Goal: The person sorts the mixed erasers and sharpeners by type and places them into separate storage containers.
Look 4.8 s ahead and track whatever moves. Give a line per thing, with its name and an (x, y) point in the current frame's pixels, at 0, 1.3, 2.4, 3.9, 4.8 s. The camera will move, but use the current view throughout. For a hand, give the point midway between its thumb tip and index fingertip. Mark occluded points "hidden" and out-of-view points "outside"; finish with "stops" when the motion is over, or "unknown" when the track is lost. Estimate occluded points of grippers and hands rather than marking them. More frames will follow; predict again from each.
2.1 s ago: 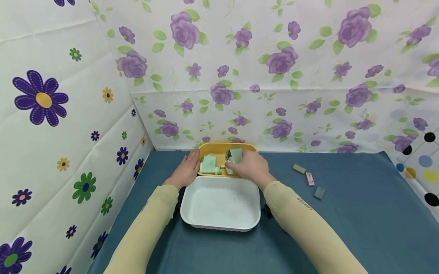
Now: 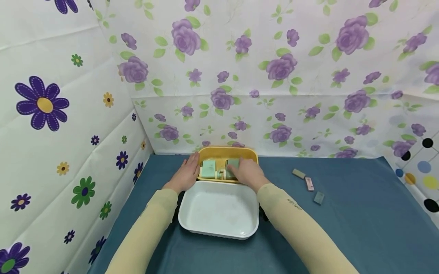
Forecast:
left hand: (198, 159) (198, 158) (189, 178) stops
right hand: (232, 161) (273, 152) (290, 168) (315, 184) (311, 197)

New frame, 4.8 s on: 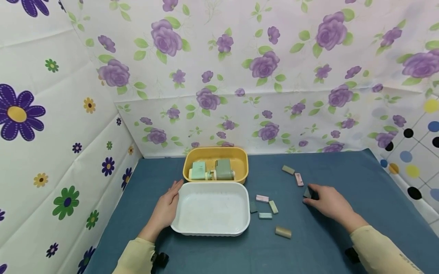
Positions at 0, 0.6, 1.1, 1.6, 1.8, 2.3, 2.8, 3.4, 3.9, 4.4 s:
dark blue-gray eraser: (307, 193) (307, 194) (306, 193) (293, 186) (281, 184) (252, 187) (232, 191) (216, 194) (203, 200) (193, 204)
right hand: (300, 192) (301, 193) (301, 192) (289, 184) (276, 184) (247, 186) (228, 190) (212, 193) (199, 198) (189, 203)

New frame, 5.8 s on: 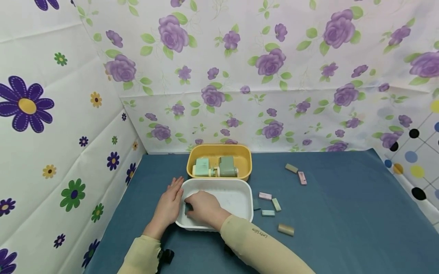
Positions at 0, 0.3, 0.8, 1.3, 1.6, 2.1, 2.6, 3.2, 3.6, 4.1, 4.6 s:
right hand: (185, 207) (184, 208) (186, 209) (187, 209) (189, 203) (205, 190) (230, 182) (255, 194) (270, 218) (277, 225) (280, 227)

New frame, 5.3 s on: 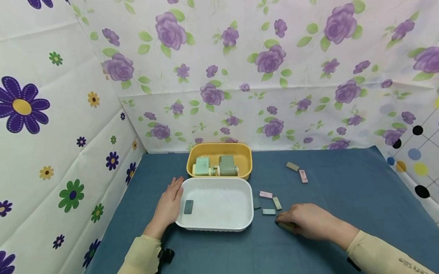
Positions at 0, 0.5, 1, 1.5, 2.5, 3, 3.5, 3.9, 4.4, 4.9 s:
tan eraser: (287, 227) (287, 226) (287, 227) (286, 226) (285, 226) (284, 227) (283, 227) (282, 230) (280, 230) (274, 228)
right hand: (279, 224) (280, 224) (280, 224) (280, 225) (277, 223) (279, 225) (278, 225) (277, 228) (274, 227) (268, 224)

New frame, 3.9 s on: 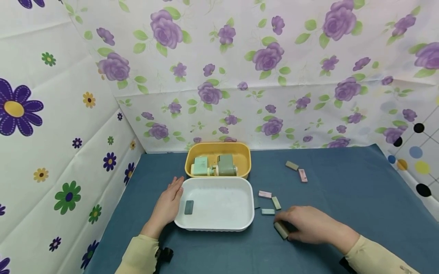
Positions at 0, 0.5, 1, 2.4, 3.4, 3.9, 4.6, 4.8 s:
tan eraser: (281, 230) (279, 230) (273, 228) (244, 198) (211, 204) (202, 206) (196, 207) (195, 206)
right hand: (276, 228) (273, 227) (267, 224) (241, 199) (208, 203) (199, 205) (195, 208) (194, 208)

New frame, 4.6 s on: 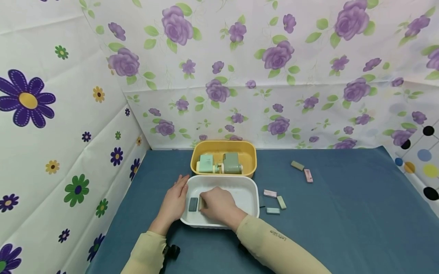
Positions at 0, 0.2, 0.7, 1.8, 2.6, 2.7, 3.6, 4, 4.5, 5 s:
right hand: (200, 206) (199, 206) (199, 205) (198, 205) (197, 204) (197, 204) (202, 195) (218, 186) (254, 183) (276, 189)

